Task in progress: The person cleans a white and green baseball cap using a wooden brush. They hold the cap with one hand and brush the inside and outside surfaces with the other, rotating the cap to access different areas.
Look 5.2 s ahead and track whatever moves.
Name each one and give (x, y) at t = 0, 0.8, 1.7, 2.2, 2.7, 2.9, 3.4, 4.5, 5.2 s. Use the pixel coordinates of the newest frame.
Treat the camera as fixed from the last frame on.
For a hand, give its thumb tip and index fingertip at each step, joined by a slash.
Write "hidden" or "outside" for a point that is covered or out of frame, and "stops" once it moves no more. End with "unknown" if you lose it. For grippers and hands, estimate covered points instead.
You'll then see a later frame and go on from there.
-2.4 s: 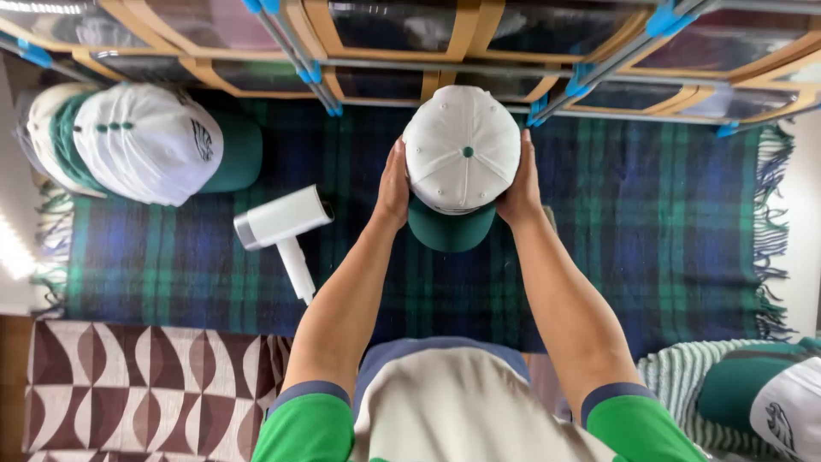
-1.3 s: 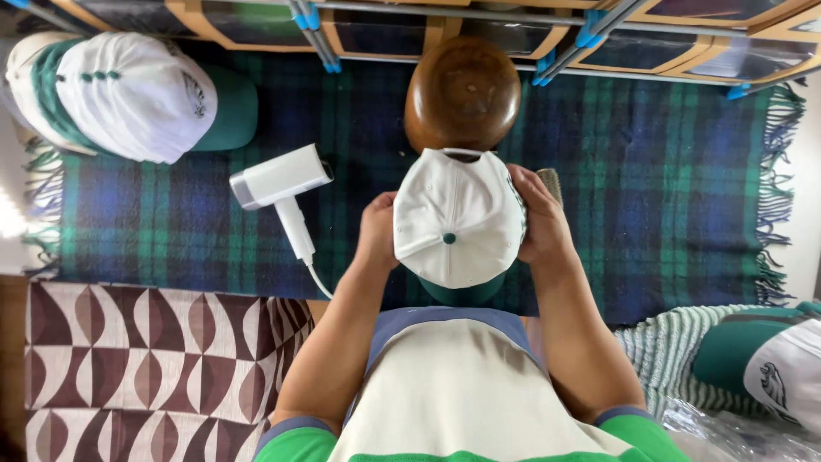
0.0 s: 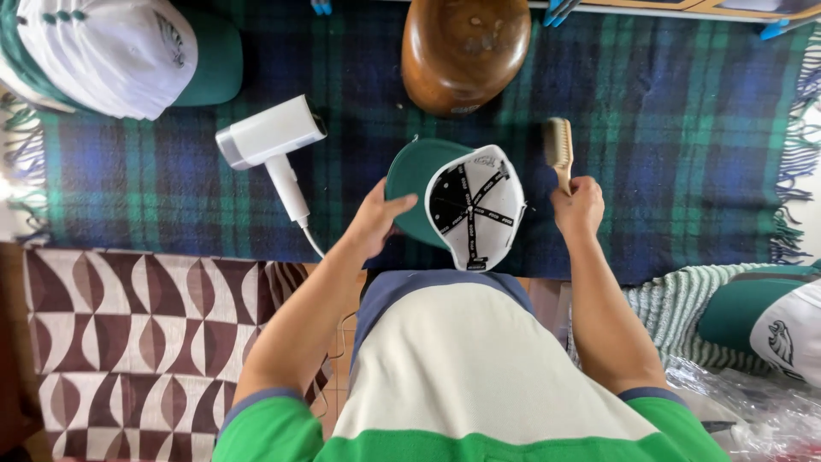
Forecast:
white and green baseball cap: (457, 205) (461, 216) (458, 213) (476, 209) (467, 215) (479, 208) (472, 219) (472, 211) (466, 215)
wooden brush: (561, 157) (450, 163) (470, 163) (425, 217) (465, 159) (422, 226) (495, 151) (442, 206) (478, 166)
left hand: (420, 198)/(411, 184) (423, 230)/(416, 207) (424, 237)/(414, 215) (429, 233)/(420, 218) (434, 235)/(425, 214) (436, 241)/(429, 225) (436, 239)/(427, 217) (430, 235)/(422, 214) (427, 235)/(420, 209)
right hand: (558, 192)/(571, 187) (462, 191)/(477, 194) (474, 191)/(494, 191) (452, 232)/(463, 230) (472, 186)/(489, 192) (439, 241)/(459, 234) (496, 177)/(515, 177) (457, 224)/(474, 223) (483, 196)/(500, 195)

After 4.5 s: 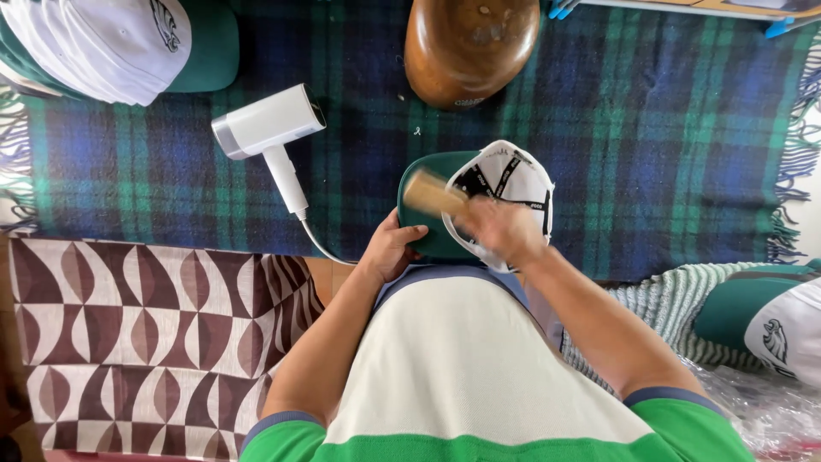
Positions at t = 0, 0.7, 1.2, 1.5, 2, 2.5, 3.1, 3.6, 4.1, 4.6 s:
white and green baseball cap: (475, 205) (468, 209) (474, 210) (473, 209) (472, 206) (463, 197) (418, 168) (420, 166) (421, 167) (434, 168)
wooden brush: (444, 200) (481, 160) (456, 167) (447, 171) (454, 183) (467, 180) (509, 196) (510, 170) (502, 186) (471, 219)
left hand: (431, 229)/(423, 208) (428, 229)/(421, 203) (430, 237)/(424, 209) (435, 236)/(429, 206) (428, 236)/(421, 206) (413, 196)/(411, 163) (413, 219)/(404, 205) (419, 221)/(409, 212) (425, 206)/(416, 212) (420, 202)/(421, 208)
right hand: (459, 218)/(476, 217) (485, 190)/(503, 189) (468, 196)/(490, 201) (454, 196)/(483, 205) (463, 206)/(488, 206) (471, 205)/(487, 195) (515, 225)/(521, 221) (510, 198)/(524, 203) (503, 216)/(520, 219) (480, 238)/(494, 242)

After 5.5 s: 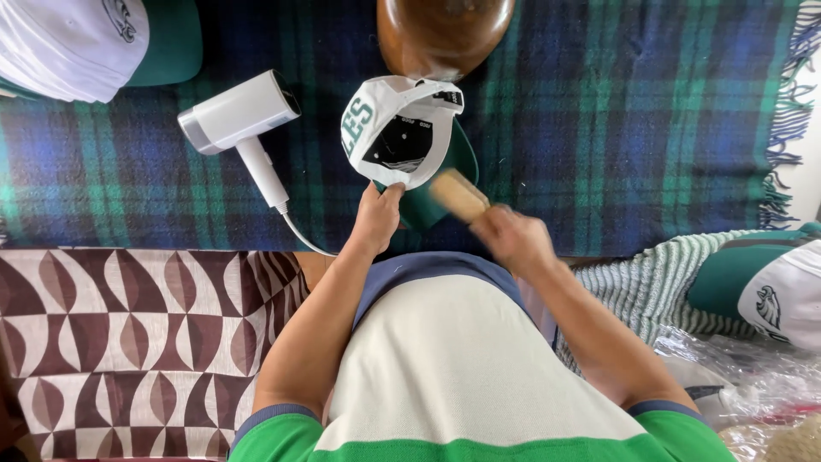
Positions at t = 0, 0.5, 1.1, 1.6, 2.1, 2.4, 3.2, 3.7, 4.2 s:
white and green baseball cap: (409, 146) (425, 160) (424, 153) (414, 147) (420, 148) (417, 146) (445, 159) (439, 150) (442, 160)
wooden brush: (466, 201) (491, 149) (466, 202) (482, 182) (464, 217) (531, 158) (448, 161) (421, 175) (495, 143)
left hand: (402, 182)/(401, 176) (413, 203)/(412, 193) (404, 198)/(401, 187) (404, 179)/(401, 173) (406, 182)/(407, 179) (409, 193)/(401, 179) (407, 198)/(398, 183) (404, 196)/(401, 196) (399, 204)/(396, 207)
right hand: (470, 226)/(489, 223) (497, 178)/(513, 178) (479, 230)/(494, 226) (487, 211)/(499, 212) (474, 241)/(490, 239) (532, 191)/(543, 195) (455, 196)/(458, 169) (437, 203)/(437, 190) (501, 177)/(508, 167)

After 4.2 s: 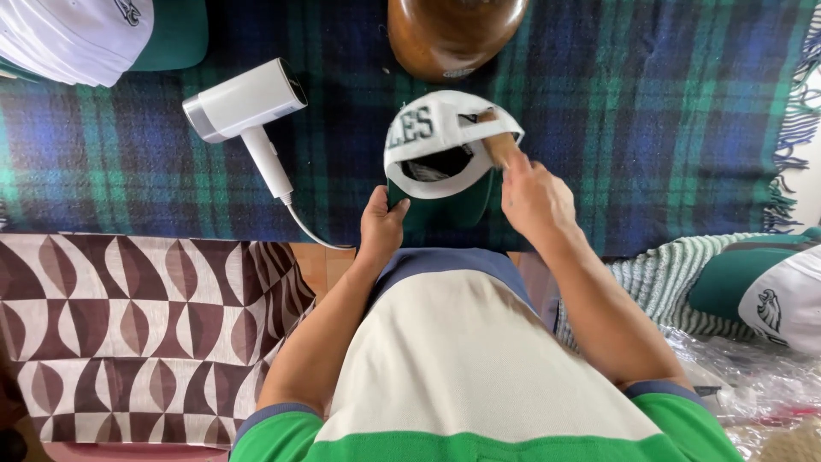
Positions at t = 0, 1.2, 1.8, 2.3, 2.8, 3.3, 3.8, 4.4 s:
white and green baseball cap: (446, 158) (456, 164) (453, 161) (460, 170) (460, 161) (449, 149) (439, 174) (430, 172)
wooden brush: (500, 142) (478, 146) (436, 176) (494, 152) (437, 177) (442, 180) (481, 168) (484, 153)
left hand: (402, 201)/(399, 205) (411, 206)/(408, 205) (413, 205)/(409, 203) (411, 207)/(407, 205) (413, 204)/(407, 205) (401, 197)/(399, 198) (391, 180)/(394, 174) (397, 157)/(395, 154)
right hand: (506, 177)/(513, 166) (487, 173)/(494, 170) (455, 201)/(457, 193) (504, 184)/(507, 180) (449, 199)/(450, 190) (465, 202)/(466, 195) (493, 176)/(495, 168) (491, 182)/(501, 185)

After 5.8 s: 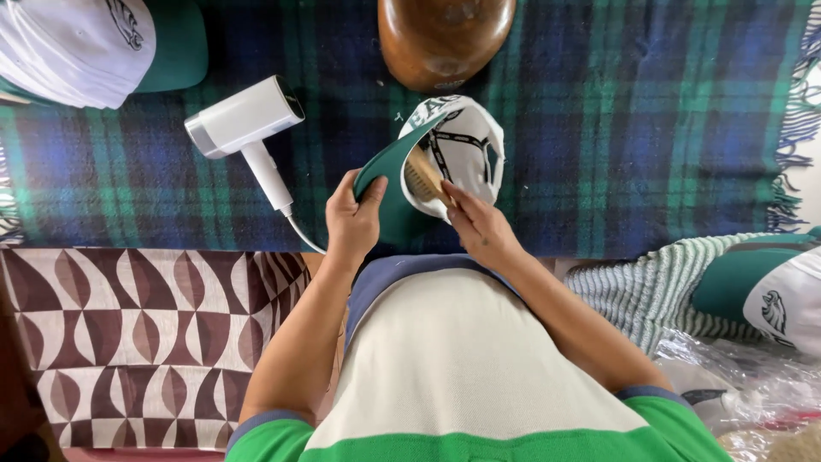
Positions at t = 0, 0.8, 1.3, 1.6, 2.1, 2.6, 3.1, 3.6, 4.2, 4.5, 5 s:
white and green baseball cap: (432, 169) (419, 153) (421, 155) (424, 166) (427, 163) (439, 163) (420, 170) (431, 169) (434, 170) (431, 170) (461, 161)
wooden brush: (430, 178) (437, 185) (460, 171) (474, 178) (459, 157) (433, 184) (455, 192) (435, 180) (430, 180) (431, 176) (456, 147)
left hand: (381, 181)/(381, 183) (365, 172)/(365, 180) (365, 176)/(365, 182) (371, 178)/(371, 187) (375, 179)/(374, 186) (394, 175)/(389, 177) (377, 177)/(375, 180) (381, 182)/(377, 186) (375, 180)/(374, 195) (378, 184)/(376, 196) (411, 202)/(399, 197)
right hand: (454, 206)/(445, 183) (461, 214)/(455, 198) (478, 202)/(474, 182) (486, 205)/(487, 188) (474, 198)/(473, 173) (453, 214)/(446, 193) (469, 210)/(465, 199) (450, 209)/(449, 200) (454, 201)/(446, 191) (457, 209)/(452, 197) (467, 176)/(465, 160)

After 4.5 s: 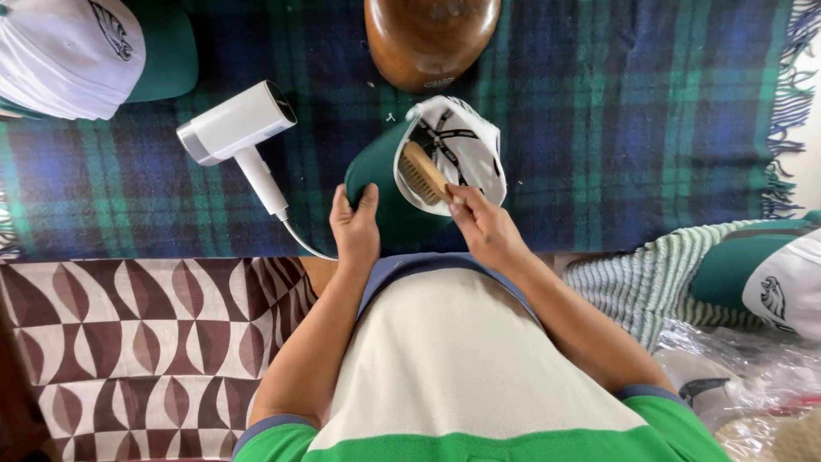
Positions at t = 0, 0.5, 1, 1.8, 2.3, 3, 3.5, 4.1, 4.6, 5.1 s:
white and green baseball cap: (426, 168) (457, 160) (443, 149) (432, 173) (436, 152) (426, 173) (416, 145) (449, 150) (456, 131) (435, 133)
wooden brush: (427, 175) (451, 145) (438, 183) (458, 175) (446, 171) (488, 61) (513, 89) (454, 162) (447, 167) (445, 182)
left hand: (375, 183)/(372, 195) (408, 201)/(396, 197) (404, 199)/(396, 193) (382, 198)/(382, 192) (383, 174)/(380, 166) (415, 110)/(424, 76) (404, 108)/(408, 107) (441, 114)/(440, 109) (434, 108)/(438, 99) (385, 133)/(391, 129)
right hand: (454, 208)/(449, 195) (462, 173)/(460, 158) (460, 208)/(453, 193) (482, 205)/(477, 194) (463, 210)/(461, 189) (469, 124)/(483, 115) (505, 136)/(510, 127) (471, 187)/(468, 166) (473, 197)/(464, 180) (479, 205)/(472, 189)

